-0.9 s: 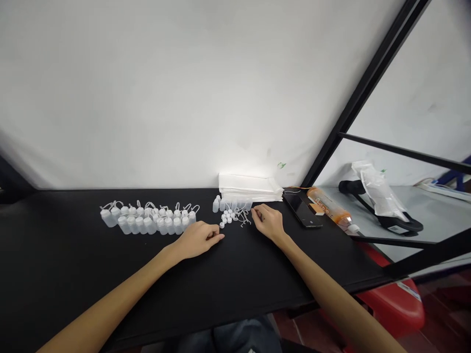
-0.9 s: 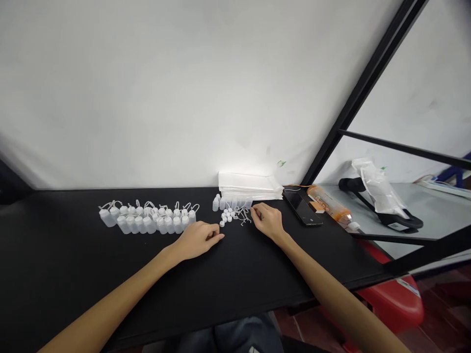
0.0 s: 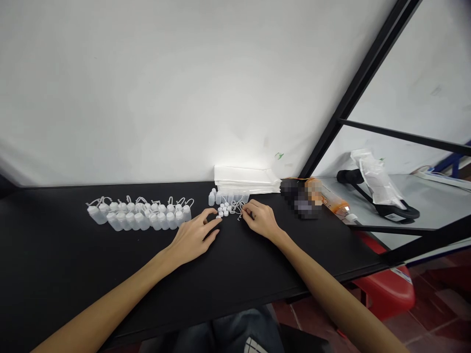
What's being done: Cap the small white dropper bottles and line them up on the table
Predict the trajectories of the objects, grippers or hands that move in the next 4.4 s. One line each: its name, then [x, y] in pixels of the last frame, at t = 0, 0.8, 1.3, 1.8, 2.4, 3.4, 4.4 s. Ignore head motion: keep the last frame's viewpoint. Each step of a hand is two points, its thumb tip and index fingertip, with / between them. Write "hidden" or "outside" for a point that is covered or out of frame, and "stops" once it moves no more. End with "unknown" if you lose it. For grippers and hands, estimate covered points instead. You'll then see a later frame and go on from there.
white dropper cap: [218, 218] [220, 218] [221, 219] [222, 220] hidden [220, 230] [225, 224]

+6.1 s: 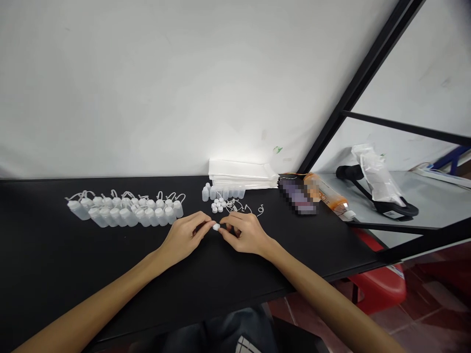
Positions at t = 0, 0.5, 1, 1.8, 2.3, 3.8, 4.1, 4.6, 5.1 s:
small translucent dropper bottle: [241, 192] [241, 192] [241, 192] [241, 192] [241, 192] [241, 192] [241, 192] [241, 193] [233, 200]
right hand: [221, 229]/[220, 227] [220, 229]/[221, 227] [223, 225]/[220, 223] [226, 215]/[225, 208] [247, 182]/[247, 180] [247, 189]/[242, 185] [247, 190]/[243, 186] [247, 189]/[247, 189] [239, 195]/[242, 196]

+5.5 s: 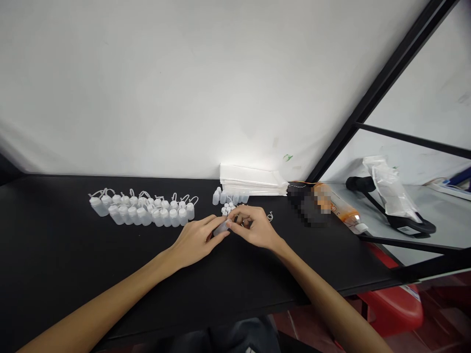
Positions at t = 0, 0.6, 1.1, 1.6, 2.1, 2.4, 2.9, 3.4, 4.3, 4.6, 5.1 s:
white plastic ring tether: hidden [257, 216] [258, 218] [259, 217] [258, 210] [248, 217] [237, 224] [230, 225] [230, 224] [228, 224] [227, 227]
left hand: [226, 231]/[228, 221] [222, 230]/[217, 232] [224, 232]/[224, 227] [224, 229]/[223, 226] [223, 229]/[224, 224] [223, 229]/[225, 223] [222, 230]/[225, 224] [223, 231]/[227, 224] [224, 232]/[226, 226] [224, 231]/[226, 227] [223, 233]/[224, 229]
right hand: [229, 222]/[229, 222] [257, 209]/[254, 209] [258, 213]/[254, 213] [261, 213]/[252, 211] [256, 204]/[253, 205] [245, 213]/[242, 214] [238, 223]/[233, 225] [232, 228]/[228, 230] [233, 222]/[229, 225] [230, 223]/[225, 226] [227, 229]/[220, 227]

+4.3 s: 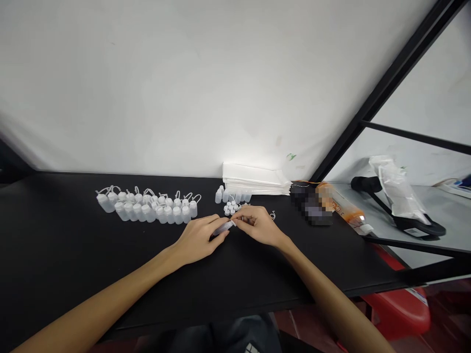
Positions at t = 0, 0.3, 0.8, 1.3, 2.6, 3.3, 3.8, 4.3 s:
left hand: [226, 230]/[229, 224] [226, 229]/[228, 225] [225, 231]/[226, 227] [226, 229]/[229, 225] [227, 221]/[230, 226] [227, 224]/[231, 220] [227, 227]/[233, 220] [227, 221]/[230, 214]
right hand: [235, 220]/[231, 223] [233, 221]/[227, 224] [229, 227]/[223, 225] [230, 227]/[222, 224] [230, 223]/[221, 221] [232, 219]/[229, 219] [230, 224]/[229, 220] [232, 220]/[231, 215]

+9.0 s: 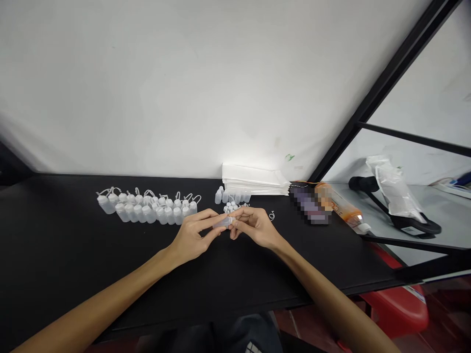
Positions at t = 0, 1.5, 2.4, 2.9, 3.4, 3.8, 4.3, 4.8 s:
white dropper cap: [226, 226] [226, 226] [232, 226] [233, 217] [233, 220] [230, 225] stops
small translucent dropper bottle: [222, 224] [221, 214] [219, 219] [223, 226] stops
white plastic ring tether: [230, 222] [231, 216] [220, 227] [224, 234] [224, 232] [224, 234] [221, 240] [221, 243]
left hand: [223, 226]/[233, 217] [225, 211]/[228, 216] [221, 212]/[220, 220] [224, 221]/[225, 225] [225, 222]/[224, 225] [225, 221]/[223, 227] [227, 219]/[223, 225] [226, 215]/[220, 223]

